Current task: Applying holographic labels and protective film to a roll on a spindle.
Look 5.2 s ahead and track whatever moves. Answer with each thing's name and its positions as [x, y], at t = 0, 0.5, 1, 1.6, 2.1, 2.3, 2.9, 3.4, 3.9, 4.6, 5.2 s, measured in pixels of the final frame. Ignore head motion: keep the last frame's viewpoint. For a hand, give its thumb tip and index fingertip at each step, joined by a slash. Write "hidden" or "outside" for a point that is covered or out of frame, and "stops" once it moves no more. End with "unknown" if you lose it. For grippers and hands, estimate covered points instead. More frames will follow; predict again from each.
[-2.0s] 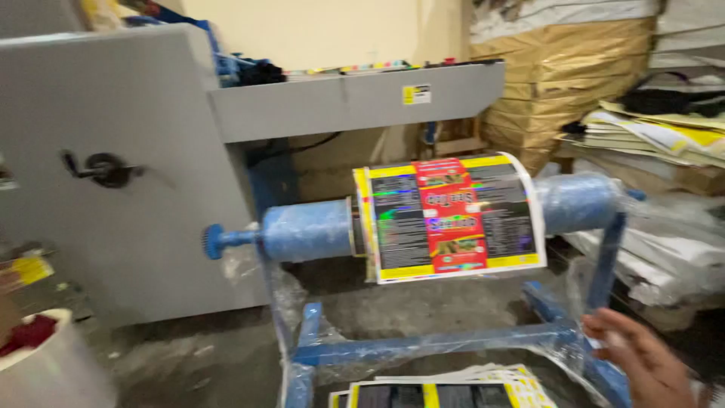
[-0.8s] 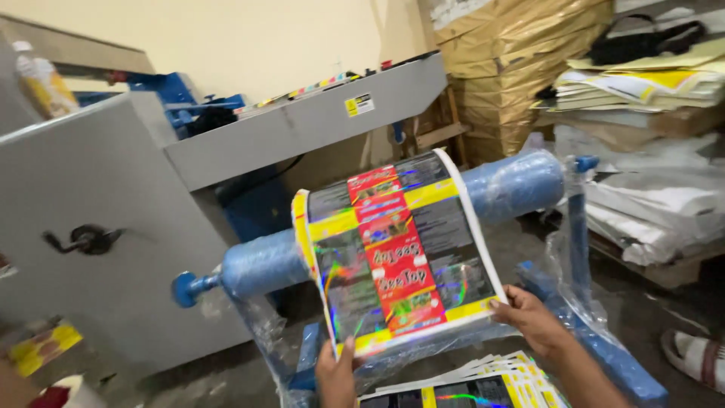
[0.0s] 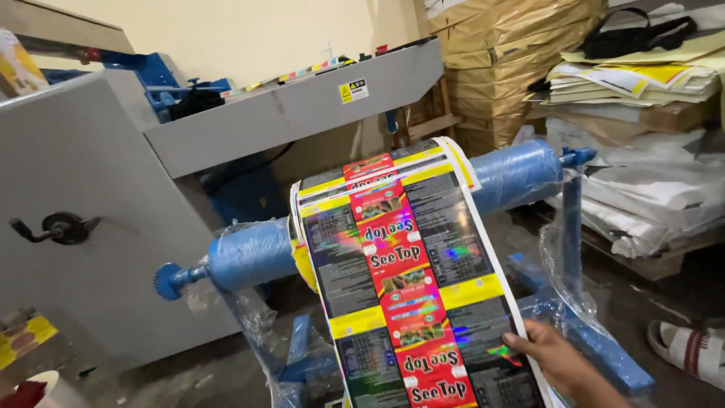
holographic SeeTop label sheet: [411, 308] [419, 361] [410, 367] [423, 341] [413, 337] [398, 378] [418, 396] [451, 400] [451, 400] hidden hidden
holographic SeeTop label sheet: hidden hidden hidden hidden hidden hidden hidden hidden [383, 216] [401, 305] [412, 325]
right hand: [505, 337]/[495, 336] [536, 398]/[525, 382] outside/[541, 394] [488, 381]/[479, 376] [475, 364]/[469, 365] [464, 404]/[472, 407] [436, 365]/[426, 358] [476, 266]/[469, 255] [464, 252]/[462, 248] [494, 343]/[478, 325] [523, 298]/[505, 296]

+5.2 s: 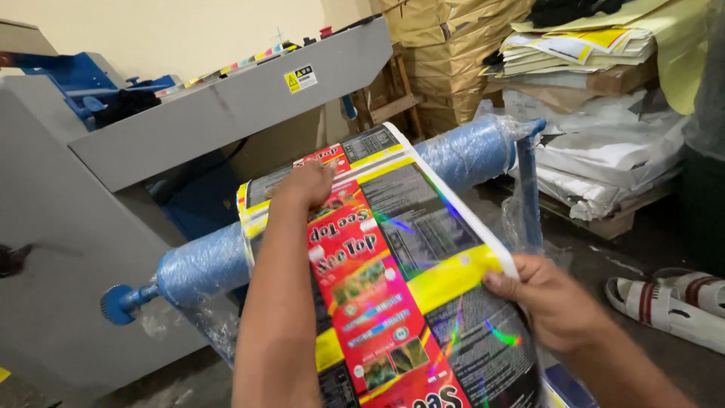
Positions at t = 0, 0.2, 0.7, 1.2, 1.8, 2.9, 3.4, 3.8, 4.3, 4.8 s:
roll of holographic labels on blue spindle: [331, 204] [338, 201] [340, 210] [340, 208] [338, 205] [326, 210] [334, 203] [329, 199] [339, 208] [339, 216]
holographic SeeTop label sheet: [376, 326] [384, 338] [388, 343] [387, 342] [376, 356] [431, 385] hidden hidden hidden hidden
holographic SeeTop label sheet: hidden hidden hidden hidden hidden [346, 214] [372, 300] [382, 337] [391, 353] [390, 353]
left hand: [332, 164]/[317, 163] [346, 162]/[323, 160] [415, 170]/[373, 143] [415, 173]/[373, 145] [394, 162]/[365, 141] [331, 207]/[313, 182] [320, 177]/[303, 161] [318, 177]/[303, 166] [385, 164]/[353, 146] [419, 184]/[371, 150]
right hand: [488, 285]/[470, 283] [491, 305]/[472, 299] [473, 334]/[459, 330] [475, 332]/[459, 329] [462, 368]/[449, 360] [438, 253]/[435, 253] [478, 335]/[463, 326] [464, 322]/[450, 312] [482, 344]/[460, 334] [477, 344]/[458, 338]

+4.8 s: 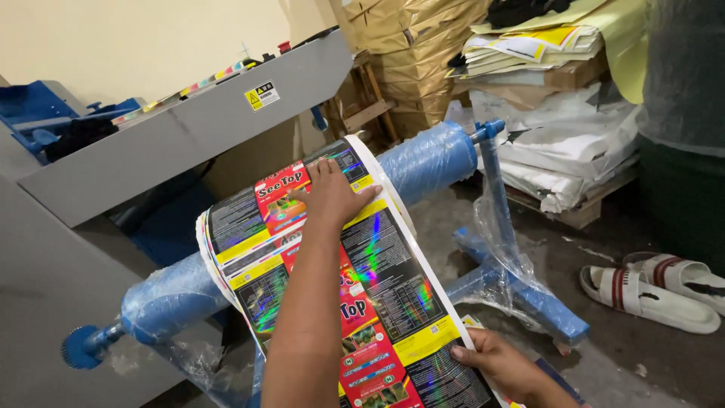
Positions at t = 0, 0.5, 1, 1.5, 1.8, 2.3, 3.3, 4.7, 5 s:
roll of holographic labels on blue spindle: [304, 232] [297, 226] [306, 229] [296, 221] [288, 224] [298, 231] [288, 226] [298, 226] [297, 224]
holographic SeeTop label sheet: [368, 368] [368, 356] [383, 368] [412, 400] [412, 400] [412, 400] hidden hidden hidden
holographic SeeTop label sheet: hidden hidden hidden hidden [269, 213] [309, 254] [328, 372] [383, 395] [386, 395]
left hand: [381, 193]/[331, 162] [380, 191]/[324, 158] [294, 189]/[267, 178] [281, 197]/[259, 187] [288, 222]/[263, 206] [289, 234]/[268, 214] [280, 203]/[267, 191] [326, 182]/[295, 169] [284, 194]/[257, 181]
right hand: [453, 350]/[435, 345] [445, 347]/[437, 348] [422, 354]/[409, 341] [390, 256]/[385, 248] [381, 222]/[375, 215] [422, 280]/[419, 282] [453, 331]/[436, 321] [436, 365]/[433, 358] [385, 364]/[374, 355]

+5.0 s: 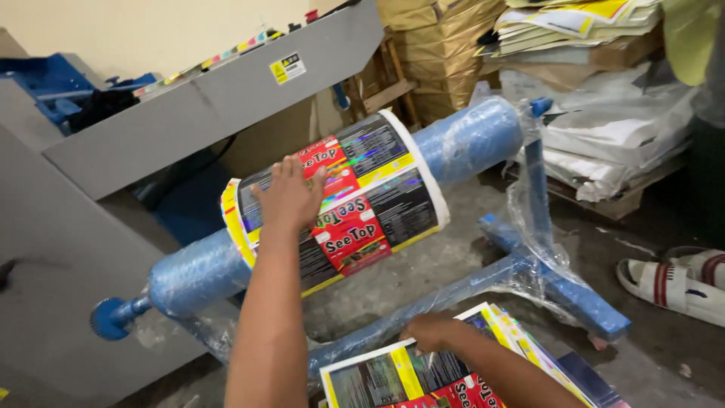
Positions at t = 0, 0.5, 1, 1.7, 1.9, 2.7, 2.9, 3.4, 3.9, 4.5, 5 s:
roll of holographic labels on blue spindle: [334, 204] [325, 204] [330, 201] [324, 203] [323, 208] [329, 214] [330, 216] [338, 207] [342, 200] [338, 205] [323, 214]
holographic SeeTop label sheet: [425, 385] [437, 399] [437, 399] hidden hidden hidden hidden hidden hidden hidden hidden
holographic SeeTop label sheet: hidden [333, 188] [355, 244] [398, 362] [386, 365] [396, 353] [391, 354] [436, 380] [438, 404] [438, 404] hidden
holographic SeeTop label sheet: hidden hidden hidden hidden hidden hidden hidden hidden [330, 188] [365, 255] [393, 347]
left hand: [322, 172]/[292, 156] [337, 209]/[303, 189] [322, 186]/[299, 167] [315, 181]/[296, 164] [317, 179]/[299, 169] [425, 189]/[361, 143] [426, 189]/[361, 143] [333, 171]/[298, 155] [324, 193]/[290, 174] [325, 181]/[300, 162] [330, 178]/[304, 162]
right hand: [418, 351]/[406, 341] [432, 213]/[421, 203] [472, 328]/[464, 330] [484, 346]/[468, 333] [525, 340]/[499, 324] [486, 348]/[470, 341] [478, 352]/[467, 348] [440, 345]/[427, 336] [470, 197]/[431, 205] [502, 331]/[491, 325] [461, 337]/[451, 324]

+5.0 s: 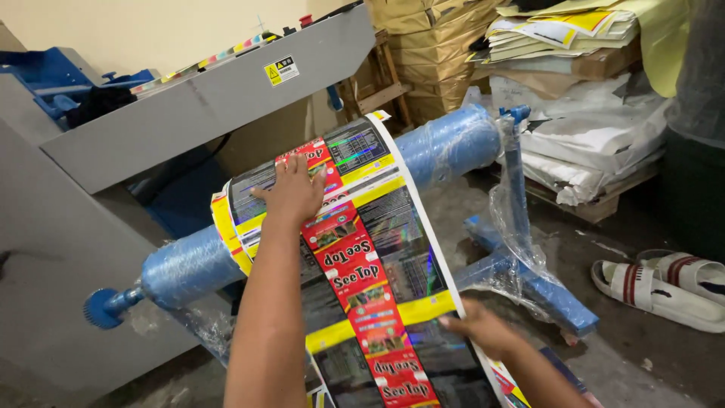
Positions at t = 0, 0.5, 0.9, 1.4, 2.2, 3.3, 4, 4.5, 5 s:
roll of holographic labels on blue spindle: [315, 204] [317, 209] [318, 211] [320, 203] [322, 199] [321, 206] [329, 211] [333, 207] [334, 203]
holographic SeeTop label sheet: [376, 323] [383, 361] [392, 344] [378, 362] [407, 397] hidden hidden hidden hidden
holographic SeeTop label sheet: hidden hidden hidden hidden [324, 185] [375, 327] [391, 340] [389, 338] [423, 378]
left hand: [321, 170]/[298, 156] [356, 167]/[321, 157] [406, 178]/[355, 142] [406, 175]/[353, 138] [322, 190]/[290, 173] [320, 177]/[300, 158] [406, 174]/[359, 143] [412, 185]/[356, 143] [356, 163]/[321, 148]
right hand: [442, 319]/[433, 309] [478, 343]/[459, 323] [465, 341]/[455, 336] [451, 366]/[449, 359] [429, 195]/[399, 205] [441, 326]/[432, 314] [471, 345]/[459, 336] [461, 336]/[453, 333] [445, 337]/[428, 321]

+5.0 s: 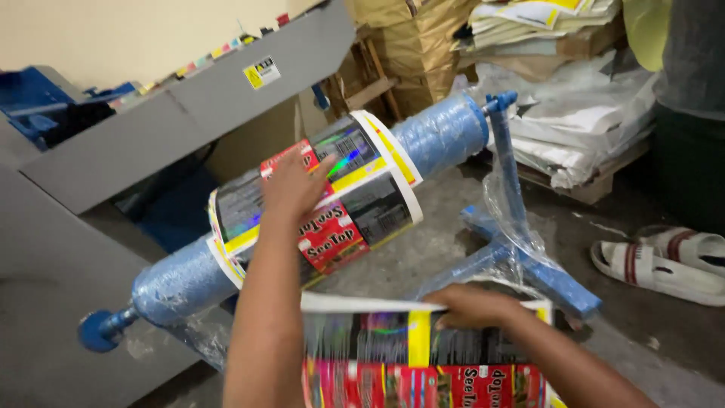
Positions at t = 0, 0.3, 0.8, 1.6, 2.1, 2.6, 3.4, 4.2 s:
roll of holographic labels on blue spindle: [315, 204] [313, 204] [310, 192] [298, 203] [304, 207] stops
holographic SeeTop label sheet: hidden hidden [312, 198] [363, 316] [376, 362] [385, 332] [389, 371] [420, 378]
left hand: [333, 161]/[297, 148] [291, 172]/[262, 166] [304, 191]/[272, 174] [294, 175]/[267, 161] [320, 171]/[296, 166] [388, 173]/[331, 138] [283, 172]/[255, 164] [293, 188]/[268, 171]
right hand: [439, 330]/[421, 314] [389, 308]/[375, 305] [408, 202]/[404, 199] [432, 302]/[426, 297] [472, 329]/[454, 315] [460, 323]/[451, 323] [389, 338]/[374, 330] [427, 251]/[421, 250]

